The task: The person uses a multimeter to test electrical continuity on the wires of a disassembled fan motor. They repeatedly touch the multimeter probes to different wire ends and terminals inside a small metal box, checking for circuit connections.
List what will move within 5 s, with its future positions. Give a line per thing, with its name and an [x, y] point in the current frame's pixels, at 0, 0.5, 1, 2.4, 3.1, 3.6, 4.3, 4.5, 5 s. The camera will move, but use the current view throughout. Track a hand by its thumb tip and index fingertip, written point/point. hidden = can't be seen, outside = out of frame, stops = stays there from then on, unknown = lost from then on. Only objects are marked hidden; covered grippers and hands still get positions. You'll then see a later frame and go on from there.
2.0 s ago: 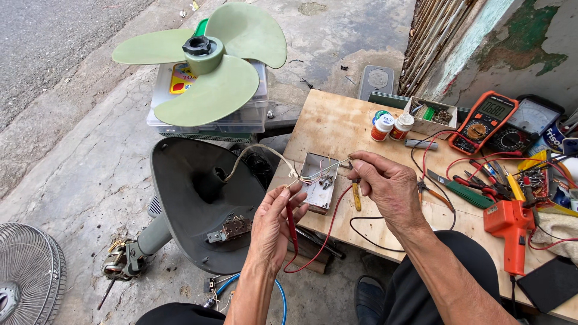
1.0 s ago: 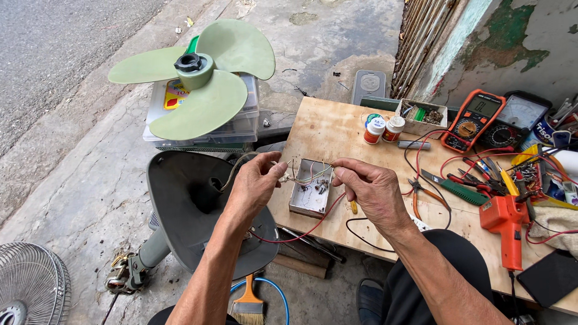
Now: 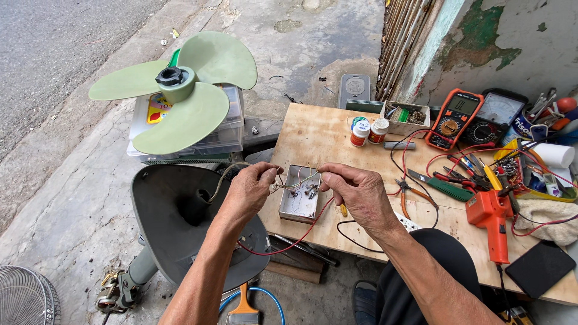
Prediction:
red multimeter probe: [238, 242] hidden hidden hidden [270, 241] [272, 239] [269, 240] stops
left hand: [273, 170]/[279, 168] [268, 180]/[278, 181] [269, 181]/[279, 182] [260, 191]/[270, 184] [264, 203]/[267, 198] [267, 200]/[270, 196] [262, 201]/[265, 198] stops

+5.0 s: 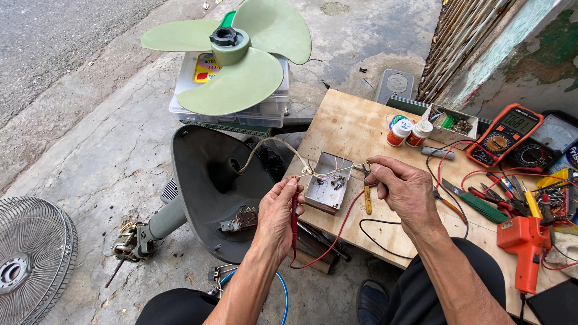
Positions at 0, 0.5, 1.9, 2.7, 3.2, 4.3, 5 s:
left hand: [296, 180]/[298, 177] [297, 180]/[300, 178] [295, 174]/[296, 174] [296, 178]/[297, 175] [291, 177]/[291, 177] [308, 157]/[304, 149] [307, 149]/[312, 147]
right hand: [375, 168]/[370, 160] [372, 167]/[367, 160] [372, 164]/[367, 157] [374, 162]/[369, 156] [374, 162]/[369, 156] [354, 137]/[345, 128] [369, 156]/[361, 147]

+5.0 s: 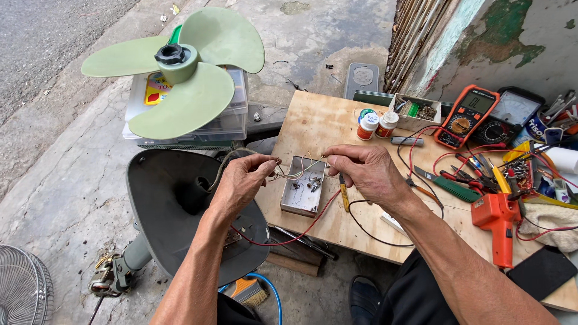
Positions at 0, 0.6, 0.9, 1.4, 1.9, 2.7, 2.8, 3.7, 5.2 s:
black multimeter probe: [341, 177] [348, 169] [344, 167] [346, 166] [346, 172] [348, 173] [357, 174] [334, 174] [334, 177]
beige fan motor wire bundle: [275, 166] [274, 165] [272, 165] [272, 163] [271, 162] [268, 164] [267, 166] [266, 176] [266, 177]
left hand: [270, 161]/[277, 157] [264, 166]/[271, 165] [263, 166]/[268, 164] [261, 166]/[267, 163] [258, 164]/[265, 163] [258, 165]/[265, 164] [256, 166]/[264, 164] [257, 174]/[266, 174] [257, 175]/[266, 176]
right hand: [331, 160]/[323, 152] [341, 154]/[334, 146] [337, 153]/[331, 145] [339, 151]/[333, 142] [337, 156]/[330, 148] [336, 161]/[329, 153] [349, 163]/[340, 157] [314, 168]/[302, 164] [315, 169]/[303, 166]

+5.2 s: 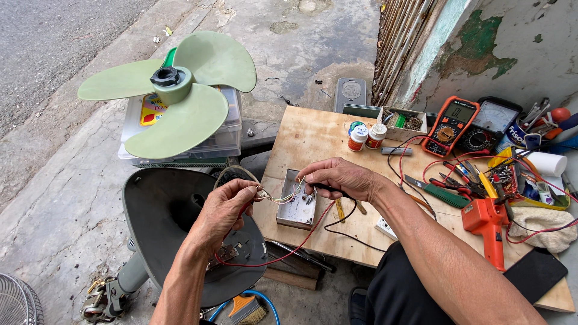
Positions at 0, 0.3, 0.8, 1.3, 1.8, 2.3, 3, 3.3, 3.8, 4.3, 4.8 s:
red multimeter probe: [245, 211] [246, 211] [244, 212] [244, 212] [243, 211] [243, 210] [242, 209] [243, 208] [250, 201] stops

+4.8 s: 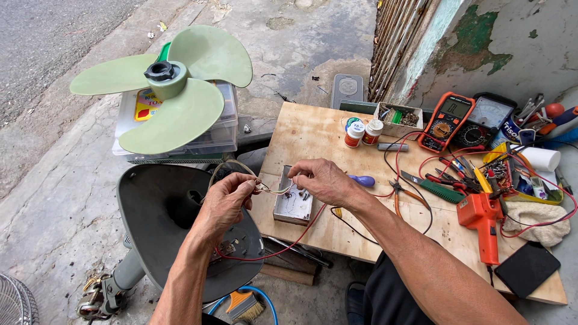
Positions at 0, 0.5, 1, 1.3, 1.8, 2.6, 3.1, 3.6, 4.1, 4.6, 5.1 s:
red multimeter probe: [248, 197] [248, 197] [249, 196] [249, 196] [248, 198] [239, 224] [258, 215] stops
black multimeter probe: hidden hidden hidden hidden hidden [292, 175] [285, 174] [291, 170] [301, 177] [319, 167] [339, 177]
left hand: [251, 183]/[260, 183] [250, 184]/[259, 183] [251, 184]/[260, 184] [251, 184]/[260, 184] [252, 185]/[261, 185] [258, 186]/[264, 184] [269, 182]/[271, 182] stops
right hand: [295, 180]/[288, 179] [305, 167]/[296, 160] [308, 181]/[296, 177] [298, 184]/[292, 180] [298, 176]/[289, 171] [285, 173]/[280, 174] [278, 182]/[268, 178] [290, 180]/[276, 174] [287, 175]/[281, 169] [306, 158]/[303, 147] [317, 149]/[311, 152]

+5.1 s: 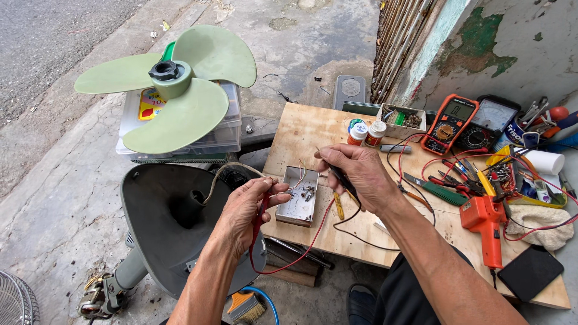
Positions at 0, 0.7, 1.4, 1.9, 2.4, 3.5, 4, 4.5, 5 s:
black multimeter probe: [342, 178] [329, 184] [327, 190] [328, 184] [327, 182] [334, 185] stops
left hand: [272, 183]/[277, 180] [279, 185]/[284, 184] [284, 186]/[289, 186] [282, 185]/[288, 186] stops
right hand: [321, 149]/[314, 153] [312, 165]/[304, 168] [309, 172]/[299, 178] [313, 167]/[303, 168] [315, 164]/[304, 166] [320, 164]/[309, 161] stops

